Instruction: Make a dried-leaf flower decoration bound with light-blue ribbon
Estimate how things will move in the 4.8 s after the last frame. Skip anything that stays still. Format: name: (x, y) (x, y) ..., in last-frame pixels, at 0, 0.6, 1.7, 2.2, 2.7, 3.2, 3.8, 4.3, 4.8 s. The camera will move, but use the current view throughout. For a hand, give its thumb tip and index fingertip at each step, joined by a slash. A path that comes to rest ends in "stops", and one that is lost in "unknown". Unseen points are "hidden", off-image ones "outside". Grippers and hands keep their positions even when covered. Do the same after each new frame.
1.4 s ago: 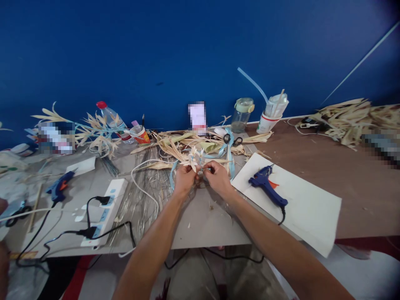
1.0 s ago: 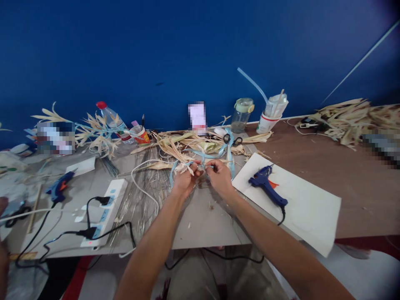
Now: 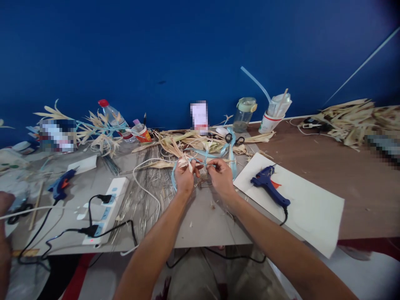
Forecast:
dried-leaf flower sprig: (188, 163) (193, 164) (196, 163) (193, 167) (195, 167) (194, 169) (191, 170) (196, 167) (196, 167)
left hand: (196, 159)/(192, 160) (199, 162)/(197, 161) (205, 164)/(199, 161) (200, 162)/(198, 162) unknown

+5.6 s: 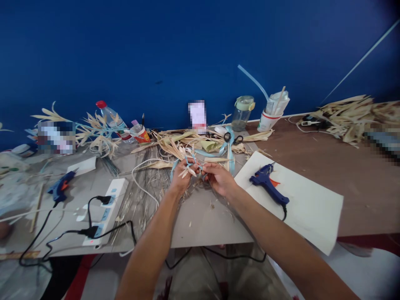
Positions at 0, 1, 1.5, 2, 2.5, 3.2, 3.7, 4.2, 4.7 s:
right hand: (202, 169)/(206, 168) (198, 172)/(201, 172) (202, 172)/(199, 166) (201, 172)/(197, 167) (204, 166)/(201, 166) (206, 173)/(200, 172) (206, 166)/(204, 166) (207, 164)/(203, 162) (203, 170)/(201, 174)

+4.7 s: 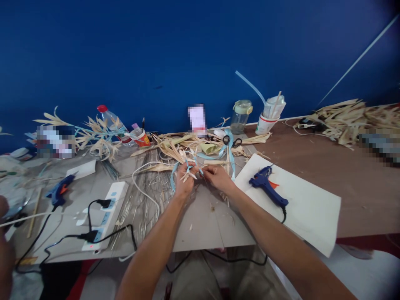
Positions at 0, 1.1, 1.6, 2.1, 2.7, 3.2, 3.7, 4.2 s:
light-blue ribbon: (209, 157) (205, 160) (209, 162) (209, 163) (202, 167) (204, 165) (202, 171) (204, 175)
right hand: (203, 172)/(201, 177) (208, 164)/(209, 161) (241, 166)/(236, 162) (253, 182)/(251, 174) (204, 182)/(199, 180) (196, 182)/(200, 184) (199, 184)/(206, 181) (204, 181)/(213, 180)

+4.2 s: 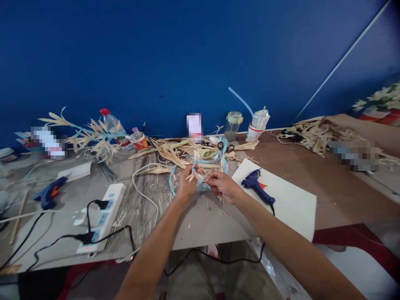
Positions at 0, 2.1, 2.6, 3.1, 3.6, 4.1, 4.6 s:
light-blue ribbon: (202, 175) (206, 189) stops
blue hot glue gun: (255, 183) hidden (223, 184) (223, 187) (223, 189) (223, 188) (241, 186)

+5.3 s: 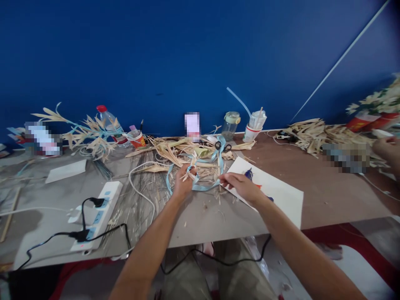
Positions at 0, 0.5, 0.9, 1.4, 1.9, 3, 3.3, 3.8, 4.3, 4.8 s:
dried-leaf flower sprig: (189, 172) (189, 170) (191, 171) (196, 175) (199, 172) (202, 175) (203, 174) (206, 172) (204, 169) (205, 168)
light-blue ribbon: (201, 187) (196, 177) (197, 177) (201, 183) (202, 182) (205, 182) (205, 181) (208, 179) (208, 173) (208, 172)
left hand: (199, 168)/(196, 170) (196, 167)/(194, 170) (198, 168)/(196, 169) (210, 177)/(205, 176) (209, 176)/(204, 171) (208, 186)/(205, 187) (209, 185)/(204, 186) (208, 183)/(204, 185) (209, 179)/(205, 180) (210, 175)/(208, 181)
right hand: (226, 175)/(221, 180) (201, 174)/(200, 178) (201, 174)/(203, 177) (203, 173)/(206, 173) (203, 173)/(205, 173) (205, 177)/(208, 178) (205, 177)/(208, 177) (205, 175)/(211, 174) (210, 169)/(204, 171) (207, 172)/(209, 175)

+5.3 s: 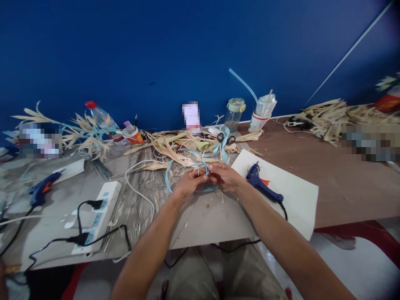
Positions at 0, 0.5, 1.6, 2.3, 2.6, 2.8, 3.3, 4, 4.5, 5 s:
left hand: (210, 177)/(205, 180) (206, 170)/(203, 174) (207, 172)/(203, 174) (200, 169)/(196, 164) (195, 166)/(191, 165) (203, 170)/(202, 170) (203, 169)/(199, 172) stops
right hand: (207, 167)/(207, 172) (207, 168)/(203, 166) (202, 177)/(208, 180) (204, 173)/(208, 175) (204, 170)/(209, 173) stops

